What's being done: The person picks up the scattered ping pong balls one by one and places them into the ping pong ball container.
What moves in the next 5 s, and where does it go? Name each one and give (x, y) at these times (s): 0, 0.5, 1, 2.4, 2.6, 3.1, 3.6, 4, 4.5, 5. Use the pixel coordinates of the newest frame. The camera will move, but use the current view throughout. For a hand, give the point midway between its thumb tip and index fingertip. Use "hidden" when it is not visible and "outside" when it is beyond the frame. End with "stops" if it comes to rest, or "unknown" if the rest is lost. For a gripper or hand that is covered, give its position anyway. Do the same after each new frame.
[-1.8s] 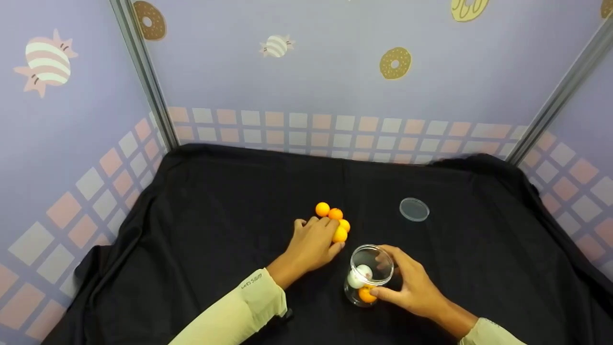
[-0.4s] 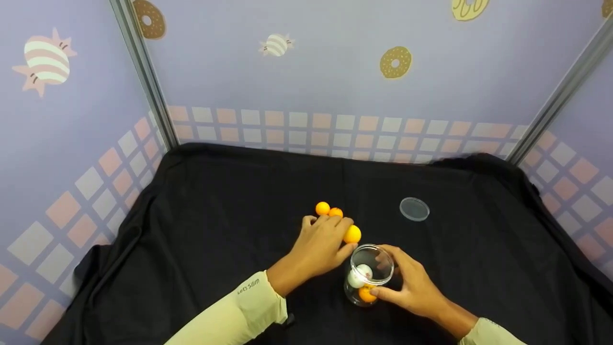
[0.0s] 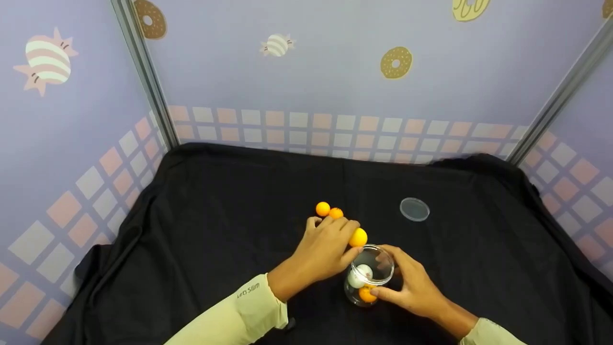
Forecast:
orange ping pong ball: (358, 238) (367, 247) (373, 255) (377, 274) stops
left hand: (355, 234) (365, 243) (370, 252) (371, 254) (371, 254) (373, 251) (369, 238) (362, 226) (351, 218) (345, 215)

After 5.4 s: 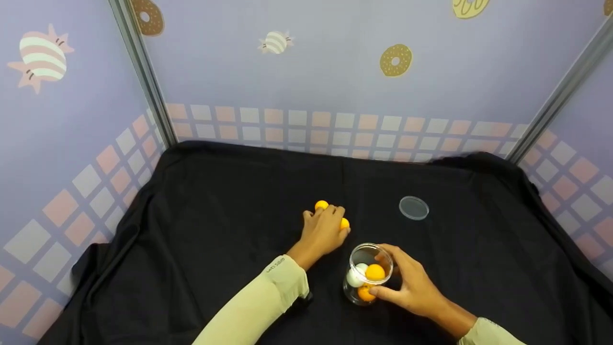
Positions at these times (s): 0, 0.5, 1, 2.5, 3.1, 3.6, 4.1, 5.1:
orange ping pong ball: (343, 224) (343, 224) (344, 225) (346, 229) (349, 232) (347, 235) (348, 235) (369, 254)
left hand: (343, 215) (342, 218) (341, 218) (343, 224) (345, 229) (343, 232) (345, 232) (365, 249)

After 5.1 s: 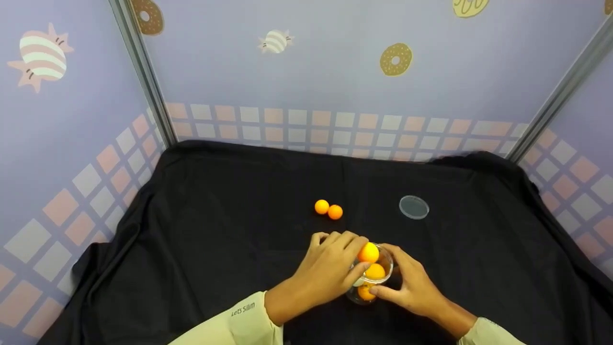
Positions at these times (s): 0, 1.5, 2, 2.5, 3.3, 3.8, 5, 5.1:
left hand: (365, 248) (366, 248) (365, 241) (357, 229) (350, 213) (347, 207) (338, 205) (337, 204)

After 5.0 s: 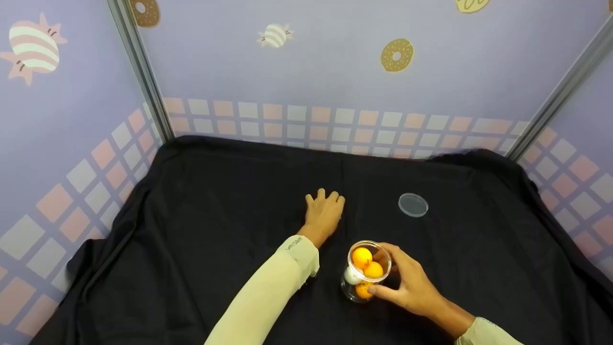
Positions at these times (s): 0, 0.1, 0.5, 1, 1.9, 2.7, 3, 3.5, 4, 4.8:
darker orange ping pong ball: hidden hidden hidden hidden (347, 216) (348, 222) (351, 223) (362, 232) (376, 253) (380, 262)
left hand: (337, 202) (336, 202) (334, 203) (339, 205) (345, 211) (349, 218) (352, 220) (363, 228) (377, 251) (383, 259)

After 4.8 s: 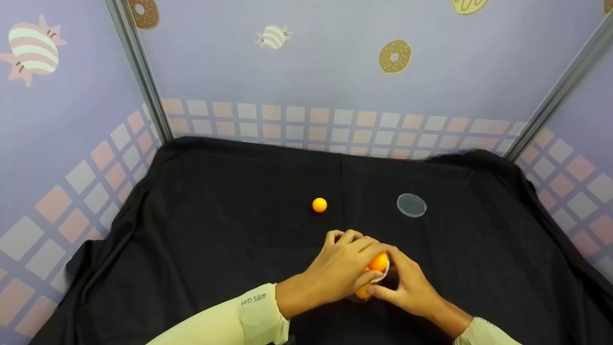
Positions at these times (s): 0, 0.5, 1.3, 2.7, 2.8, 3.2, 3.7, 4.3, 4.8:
darker orange ping pong ball: (378, 262) (372, 271) (370, 272) (365, 275) stops
left hand: (382, 258) (380, 259) (379, 256) (345, 203) (342, 198) (328, 188) (318, 196) (315, 201) (315, 200)

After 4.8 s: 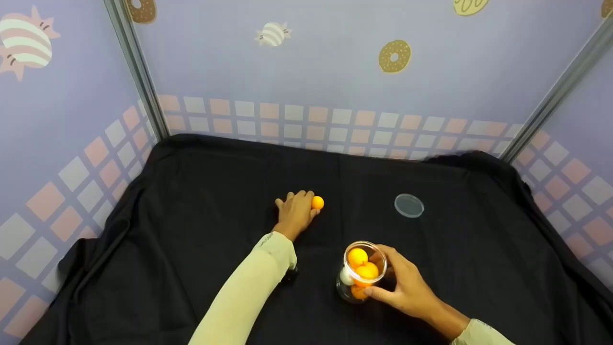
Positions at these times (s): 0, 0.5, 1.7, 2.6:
orange ping pong ball: (317, 203) (322, 207) (348, 223) (368, 248)
left hand: (313, 200) (317, 205) (344, 220) (362, 245)

